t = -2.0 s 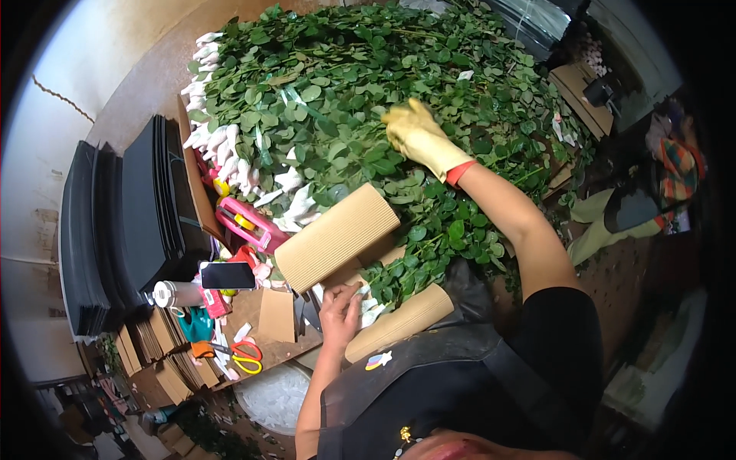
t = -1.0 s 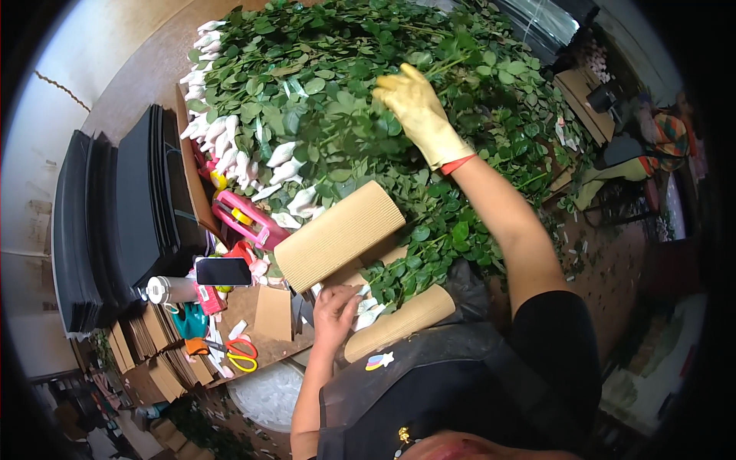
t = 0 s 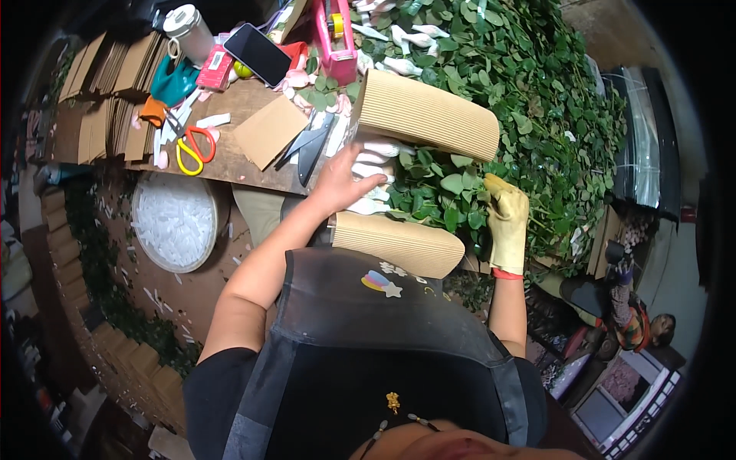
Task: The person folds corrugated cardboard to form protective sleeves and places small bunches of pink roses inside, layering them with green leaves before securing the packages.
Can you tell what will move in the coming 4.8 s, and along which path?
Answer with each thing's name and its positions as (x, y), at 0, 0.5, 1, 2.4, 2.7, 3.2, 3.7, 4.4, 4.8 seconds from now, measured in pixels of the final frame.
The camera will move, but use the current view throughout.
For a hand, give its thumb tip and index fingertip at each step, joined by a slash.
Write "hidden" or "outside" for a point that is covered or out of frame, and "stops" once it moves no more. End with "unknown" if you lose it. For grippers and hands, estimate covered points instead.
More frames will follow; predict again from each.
pink rose with leafy stem: (443, 170) (413, 159) (409, 155) (395, 151) (401, 150) (387, 150) stops
white mesh bud sleeve: (383, 148) (381, 152) (387, 150) (331, 161) (339, 162) (340, 170) (298, 185) (294, 197) (317, 233)
white mesh bud sleeve: (370, 170) (370, 170) (370, 170) (370, 170) (370, 170) (369, 172) (323, 164) hidden hidden
white mesh bud sleeve: (375, 192) (375, 192) (375, 192) (375, 192) (375, 192) (375, 192) (375, 192) (323, 166) hidden
left hand: (383, 179)/(369, 153) (380, 168)/(372, 150) (384, 157)/(370, 157) (347, 163)/(332, 168) (357, 158)/(353, 166) (358, 166)/(351, 174) (314, 158)/(311, 164) (307, 157)/(302, 171) (362, 213)/(348, 211)
right hand: (493, 196)/(489, 183) (436, 177)/(445, 157) (419, 166)/(431, 162) (406, 183)/(430, 168) (414, 178)/(420, 155) (412, 181)/(417, 160) (406, 188)/(415, 183) (402, 199)/(400, 197) (391, 214)/(396, 206)

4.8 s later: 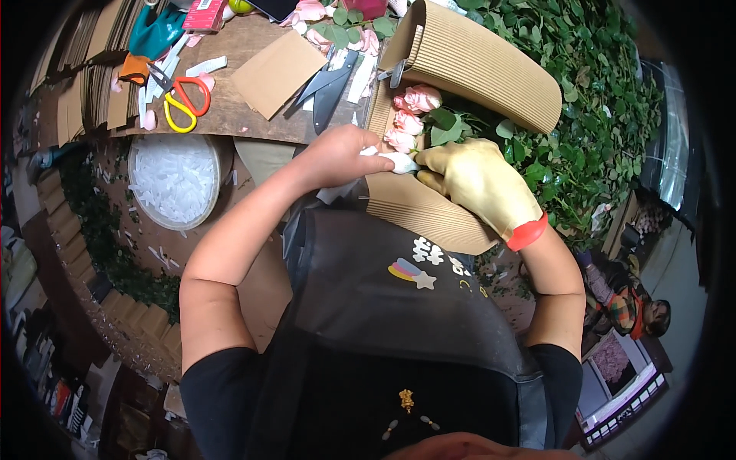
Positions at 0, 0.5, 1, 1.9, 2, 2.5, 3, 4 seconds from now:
pink rose bloom: (407, 122) (407, 122) (407, 122) (407, 122) (409, 123) (410, 143) (432, 144) hidden
white mesh bud sleeve: (393, 161) (365, 146) hidden hidden hidden hidden hidden hidden
left hand: (389, 170)/(372, 165) (327, 139)/(328, 145) (350, 147)/(323, 97) (401, 159)/(395, 138) stops
right hand: (426, 175)/(430, 166) (429, 168)/(433, 168) (424, 166)/(427, 166) (432, 153)/(438, 142) (430, 142)/(438, 130) (424, 155)/(421, 138) (412, 158)/(435, 157) (430, 134)/(442, 113)

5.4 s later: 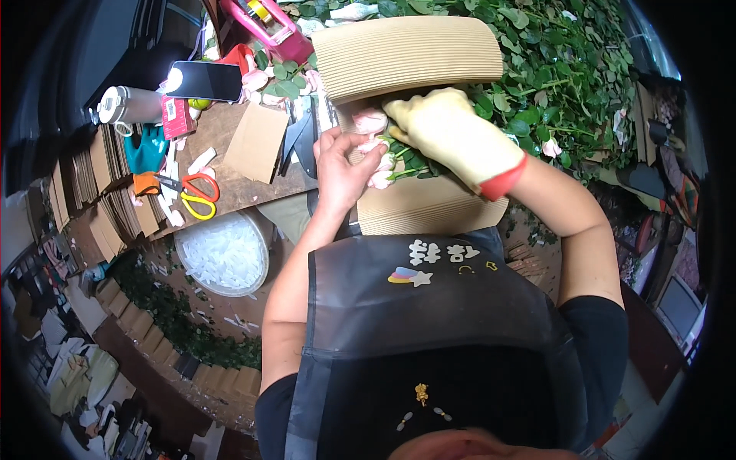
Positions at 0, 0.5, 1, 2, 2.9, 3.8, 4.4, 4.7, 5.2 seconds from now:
pink rose with leafy stem: hidden hidden hidden (426, 16) (671, 174) (514, 104) (430, 96) (426, 97) (423, 99)
white mesh bud sleeve: hidden hidden hidden (355, 16) (602, 310) (541, 337) stops
left hand: (382, 153)/(364, 144) (381, 152)/(360, 125) (364, 139)/(352, 127) (369, 143)/(356, 133) (370, 143)/(357, 133) (373, 140)/(358, 126) (387, 131)/(364, 122) (386, 127)/(360, 105) (383, 131)/(371, 104)
right hand: (395, 129)/(401, 118) (387, 129)/(390, 121) (504, 88)/(505, 81) (427, 11)/(430, 6) (665, 159)/(643, 113) (561, 113)/(547, 94) (462, 103)/(465, 100) (458, 103)/(465, 99) (530, 47)/(522, 36)

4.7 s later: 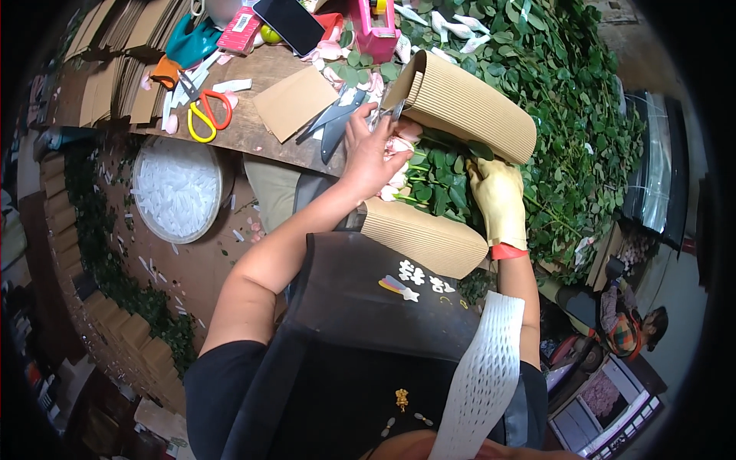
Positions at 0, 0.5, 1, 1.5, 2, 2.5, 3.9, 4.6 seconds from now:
brown kraft paper sheet: hidden hidden (429, 244) (434, 220) (422, 190) (408, 212) (440, 200) (451, 203)
small cardboard piece: (296, 102) (296, 102) (296, 102) (296, 102) (296, 102) (290, 110) (419, 176) (405, 168)
left hand: (406, 155)/(399, 126) (402, 156)/(406, 130) (380, 139)/(383, 119) (415, 196)/(439, 152) (416, 198)/(446, 159) (425, 198)/(446, 146) (393, 197)/(417, 148) (391, 187)/(408, 165)
right hand: (471, 167)/(478, 168) (553, 155)/(550, 145) (465, 193)/(464, 161) (436, 205)/(443, 174) (415, 231)/(409, 199) (310, 116)/(298, 103) (414, 195)/(425, 193) (561, 100)/(566, 95)

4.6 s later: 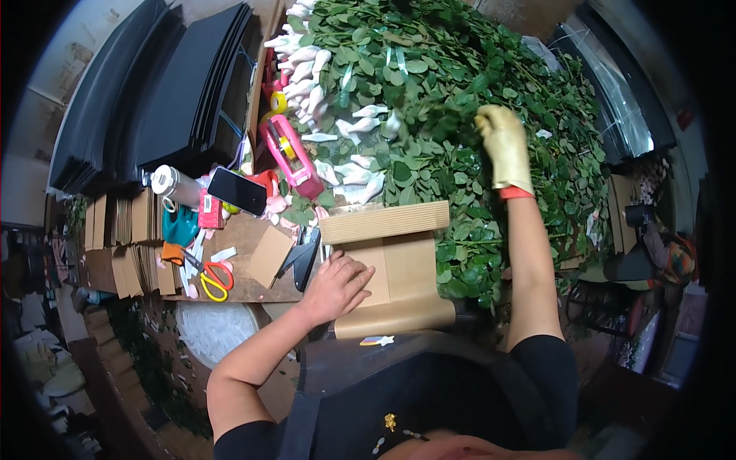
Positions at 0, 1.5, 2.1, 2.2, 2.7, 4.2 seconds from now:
leafy rose with netted bud: (460, 118) (441, 291) (438, 293) (443, 294) (421, 306) (415, 300)
leafy rose with netted bud: hidden hidden (442, 138) (448, 134) (456, 270) (453, 273)
left hand: (368, 292)/(372, 269) (367, 313)/(370, 295) (366, 309)/(370, 294) (366, 309)/(371, 293) (363, 307)/(354, 260) (370, 306)/(369, 258)
right hand: (482, 121)/(483, 112) (491, 174)/(486, 163) (475, 134)/(474, 124) (482, 129)/(472, 118) (510, 267)/(496, 257) (478, 277)/(479, 277)

